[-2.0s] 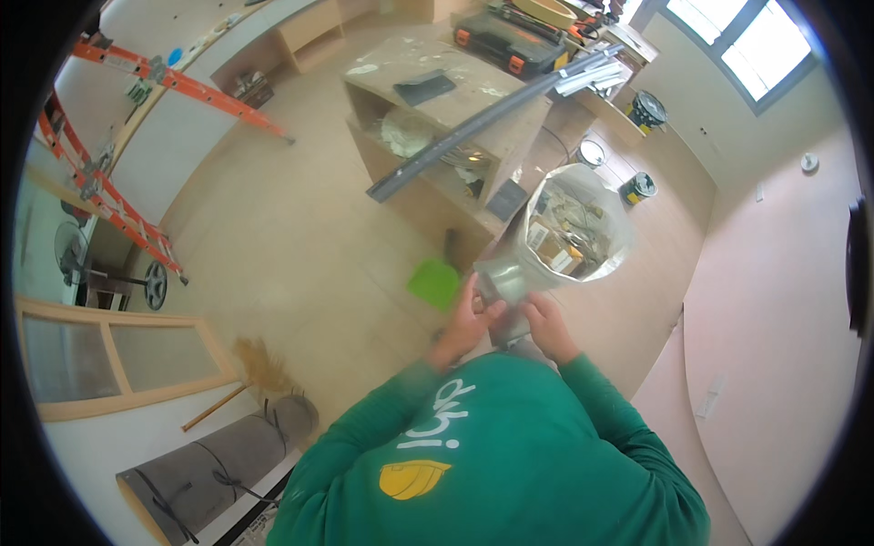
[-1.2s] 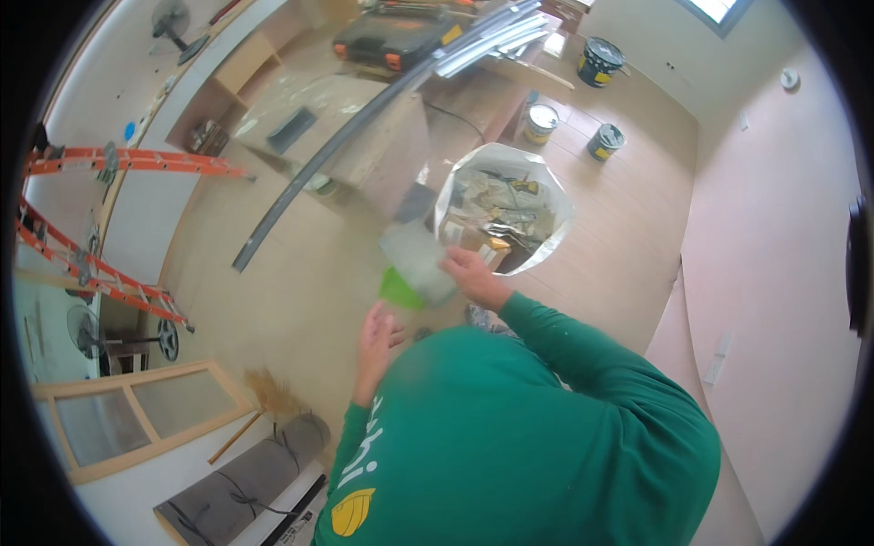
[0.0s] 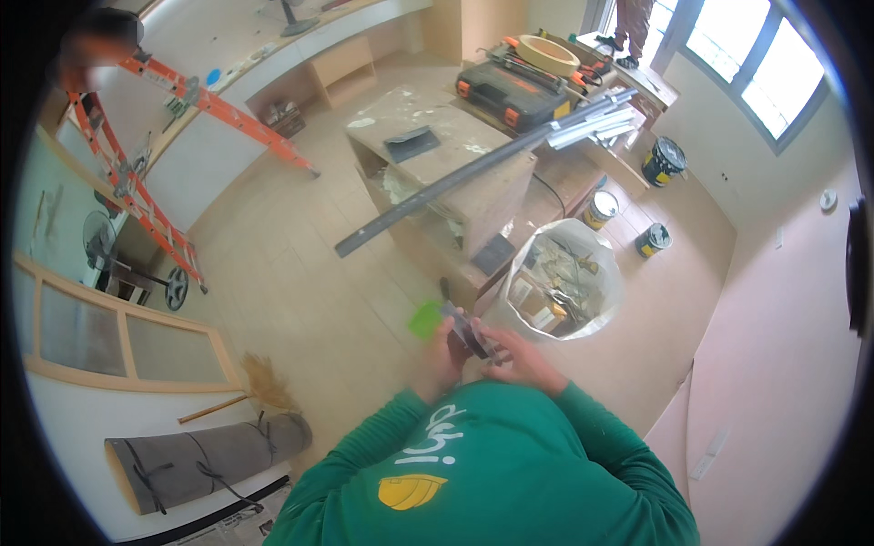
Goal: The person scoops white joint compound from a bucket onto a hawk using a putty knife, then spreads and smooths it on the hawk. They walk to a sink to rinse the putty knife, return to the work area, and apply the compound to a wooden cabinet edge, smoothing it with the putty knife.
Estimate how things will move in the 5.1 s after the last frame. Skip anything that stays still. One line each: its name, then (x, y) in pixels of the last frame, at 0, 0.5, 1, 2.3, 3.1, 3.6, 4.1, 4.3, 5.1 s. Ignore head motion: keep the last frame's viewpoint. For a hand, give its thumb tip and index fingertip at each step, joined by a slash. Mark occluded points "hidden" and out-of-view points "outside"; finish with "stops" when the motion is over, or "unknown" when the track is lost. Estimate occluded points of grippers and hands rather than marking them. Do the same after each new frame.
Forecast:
flat steel scraper blade: (477, 337) (568, 394) hidden (602, 442) (659, 395) (687, 367) (685, 302) (671, 272) (651, 260)
flat steel scraper blade: (460, 329) (454, 345) (486, 346) (640, 359) (690, 319) (706, 254) (674, 248) (664, 276) (659, 296)
left hand: (445, 319)/(462, 312) (440, 324)/(461, 317) (486, 330)/(504, 325) (650, 351)/(642, 362) (701, 311)/(693, 320) (712, 249)/(706, 253) (676, 241)/(671, 251) (662, 267)/(659, 282) (657, 288)/(655, 300)
right hand: (486, 375)/(486, 335) (562, 399)/(561, 399) (564, 464)/(568, 456) (605, 433)/(596, 434) (626, 444)/(619, 446) (690, 369)/(686, 371) (685, 287)/(680, 294) (672, 260)/(667, 265) (655, 255)/(653, 258)

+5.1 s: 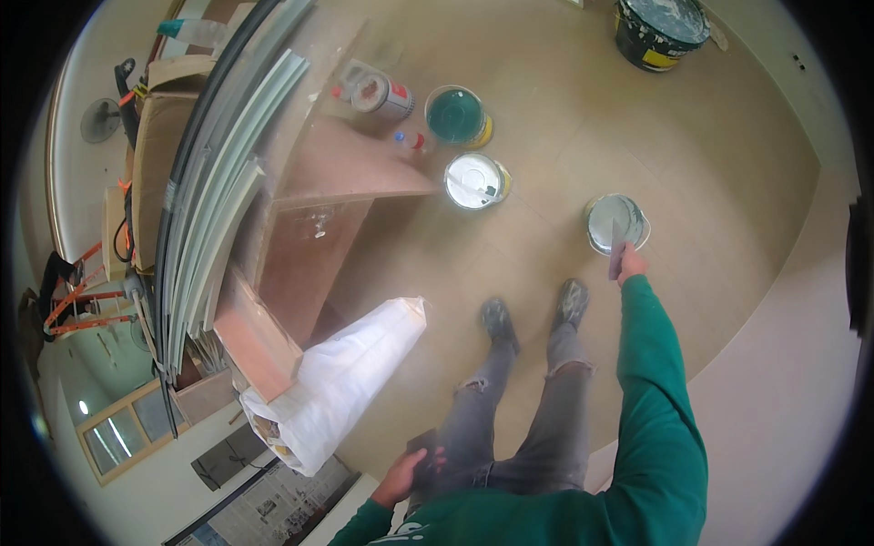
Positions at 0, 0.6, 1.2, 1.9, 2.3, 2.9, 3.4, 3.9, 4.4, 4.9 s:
green bucket with yellow label: (615, 224) (614, 227) (607, 258) (308, 520) (206, 477) (190, 457) (204, 453) (166, 467) (138, 425) (134, 391)
flat steel scraper blade: (616, 251) (620, 251) (628, 295) outside (205, 501) (175, 459) (194, 474) (146, 515) (124, 483) (119, 457)
flat steel scraper blade: (422, 461) (440, 454) (444, 457) (397, 470) (369, 494) (337, 503) (308, 497) (289, 492) (237, 439) (199, 385)
left hand: (423, 450)/(438, 449) (446, 450)/(452, 447) (448, 461)/(452, 455) (359, 455)/(383, 451) (337, 480)/(359, 478) (315, 493)/(328, 489) (325, 510)/(334, 511) (267, 476)/(279, 476) (250, 438)/(255, 441) (192, 374)/(194, 367)
right hand: (628, 241)/(622, 247) (627, 219)/(621, 223) (628, 261)/(620, 261) (304, 521)/(321, 511) (164, 465)/(180, 453) (158, 441)/(173, 436) (166, 449)/(177, 441) (118, 491)/(116, 468) (99, 468)/(87, 445) (92, 432)/(83, 416)

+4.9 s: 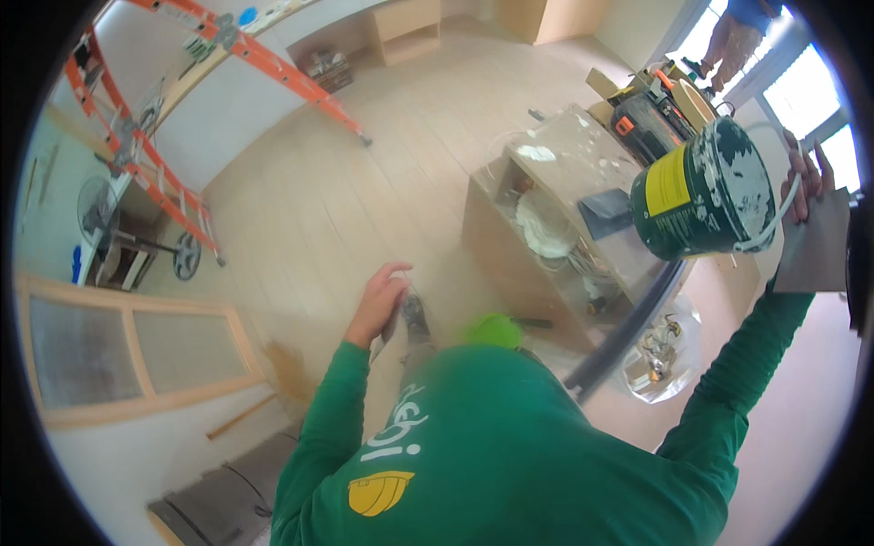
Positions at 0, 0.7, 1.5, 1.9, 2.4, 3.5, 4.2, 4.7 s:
green bucket with yellow label: (701, 191) (689, 171) (631, 35) (572, 4) (609, 35) (601, 78) stops
flat steel scraper blade: (815, 244) (825, 257) (696, 14) (642, 10) (667, 50) (656, 236) (605, 201) (645, 210)
flat steel scraper blade: (389, 318) (468, 163) (443, 91) (482, 61) (497, 39) (498, 60) (487, 61) (488, 64)
dark rectangular sheet: (605, 213) (605, 213) (605, 213) (605, 213) (605, 213) (701, 203) (649, 164) (649, 164)
left hand: (406, 285)/(412, 275) (525, 145)/(536, 140) (490, 87)/(499, 96) (521, 53)/(532, 64) (556, 31)/(575, 45) (546, 68)/(557, 54) stops
right hand: (820, 166)/(806, 139) (822, 122)/(792, 125) outside outside (673, 16)/(657, 18) (702, 206)/(697, 232) (608, 180)/(616, 180) (655, 199)/(666, 201)

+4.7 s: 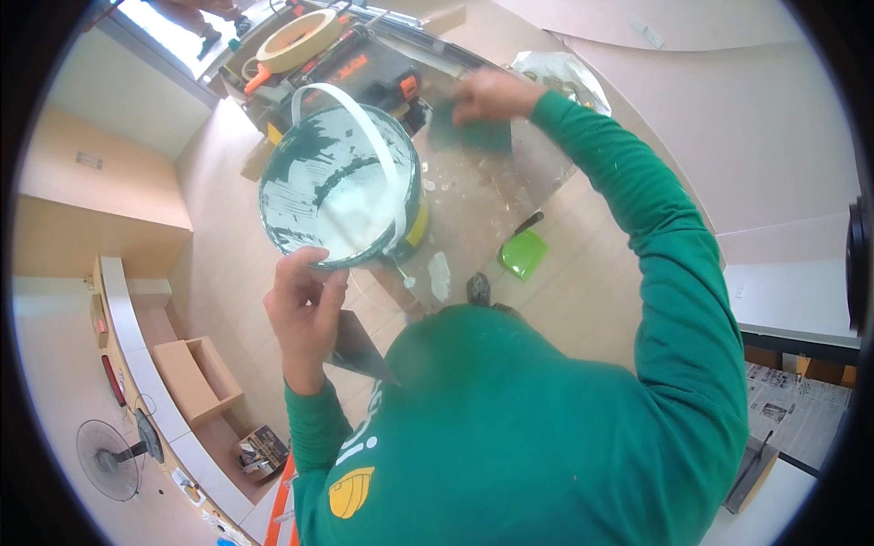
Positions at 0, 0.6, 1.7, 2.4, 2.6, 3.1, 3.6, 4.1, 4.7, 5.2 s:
green bucket with yellow label: (343, 187) (343, 189) (434, 208) (436, 210) (437, 201) (407, 177) (405, 175) (388, 168) (351, 176) (348, 179)
flat steel scraper blade: (470, 128) (428, 16) (498, 231) (521, 238) (515, 225) (497, 185) (498, 165) (517, 157) (534, 181) (525, 171)
flat steel scraper blade: (359, 348) (327, 349) (431, 350) (432, 358) (417, 348) (375, 322) (375, 319) (355, 308) (319, 301) (317, 302)
left hand: (340, 271)/(321, 252) (294, 263)/(277, 221) (486, 266)/(429, 164) (473, 264)/(411, 170) (446, 244)/(383, 163) (370, 209)/(331, 156) (367, 202)/(331, 153) (322, 194)/(315, 168) (272, 200)/(300, 191) (271, 202)/(301, 194)
right hand: (460, 116)/(455, 101) outside (490, 200)/(484, 184) (522, 211)/(503, 187) (529, 200)/(509, 180) (510, 155)/(493, 141) (510, 141)/(493, 129) (537, 131)/(517, 113) (549, 168)/(540, 156) (537, 166)/(537, 148)

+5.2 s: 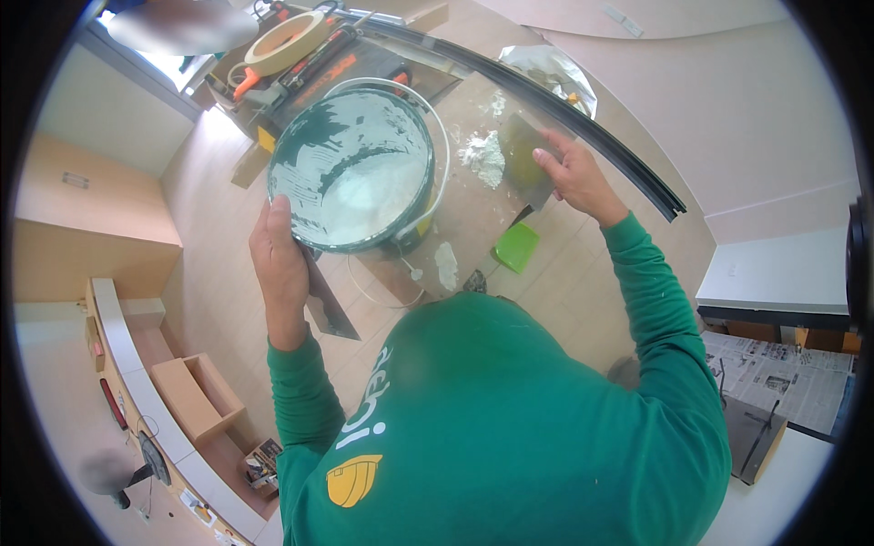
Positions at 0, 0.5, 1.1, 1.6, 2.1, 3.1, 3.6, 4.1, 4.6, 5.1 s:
green bucket with yellow label: (352, 172) (354, 173) (352, 172) (350, 171) (407, 167) (439, 175) (445, 175) (443, 173) (452, 167) (428, 158)
flat steel scraper blade: (524, 160) (517, 138) (482, 159) (480, 159) (576, 83) (517, 137) (526, 152) (534, 166) (526, 138) (518, 130)
flat steel scraper blade: (326, 300) (328, 300) (327, 300) (325, 299) (381, 306) (464, 310) (470, 312) (471, 309) (451, 296) (407, 299)
left hand: (274, 199)/(304, 191) (275, 200)/(301, 192) (272, 200)/(299, 192) (272, 200)/(299, 193) (342, 193)/(315, 166) (476, 201)/(395, 141) (482, 198)/(397, 142) (486, 193)/(398, 138) (443, 170)/(365, 133) (381, 175)/(337, 143)
right hand: (537, 154)/(535, 137) (542, 150)/(535, 129) (524, 158)/(503, 145) (521, 152)/(497, 140) (615, 68)/(595, 53) (504, 145)/(481, 135) (502, 162)/(482, 157) (515, 143)/(494, 135) (548, 108)/(521, 98) (559, 98)/(529, 91)

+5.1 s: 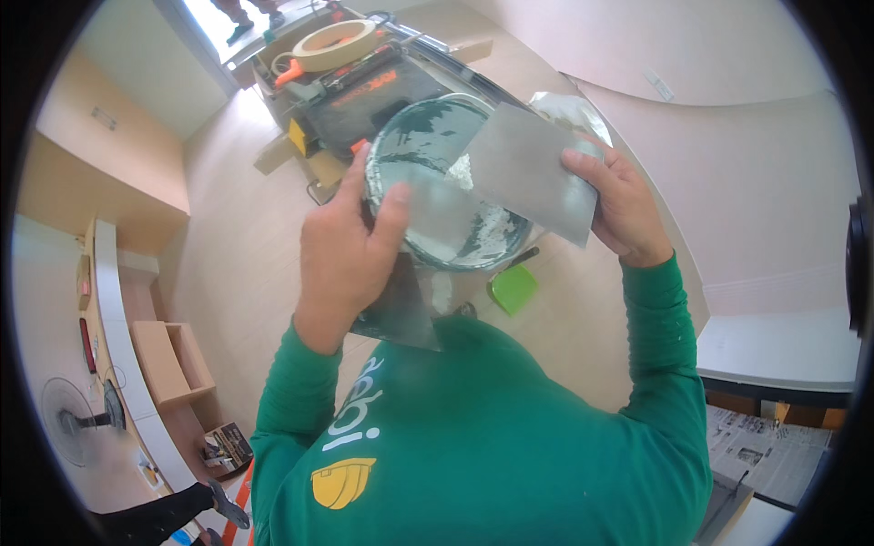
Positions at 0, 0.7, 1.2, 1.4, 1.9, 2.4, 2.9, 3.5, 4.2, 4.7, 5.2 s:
green bucket with yellow label: (445, 184) (399, 186) (368, 193) (367, 188) (364, 71) stops
flat steel scraper blade: (533, 173) (544, 200) (550, 198) (553, 207) (549, 233) (559, 254) (564, 305) (628, 374) (697, 276) (701, 186) (594, 79)
flat steel scraper blade: (400, 310) (348, 310) (305, 321) (293, 318) hidden hidden hidden (551, 334) (645, 266) (687, 171) (619, 92)
left hand: (401, 190)/(366, 152) (326, 195)/(334, 178) (306, 215)/(322, 206) (295, 205)/(311, 202) (302, 55)/(299, 71) (310, 62)/(314, 81) (432, 228)/(456, 259) (574, 302)/(563, 323) (647, 246)/(647, 252) (679, 154)/(682, 162) (609, 83)/(611, 89)
right hand: (575, 150)/(549, 139) (562, 198)/(555, 186) (570, 202)/(566, 189) (575, 212)/(570, 200) (576, 237)/(563, 223) (588, 259)/(579, 246) (576, 323)/(577, 302) (636, 386)/(632, 374) (708, 280)/(702, 273) (706, 197)/(702, 196) (627, 101)/(619, 105)

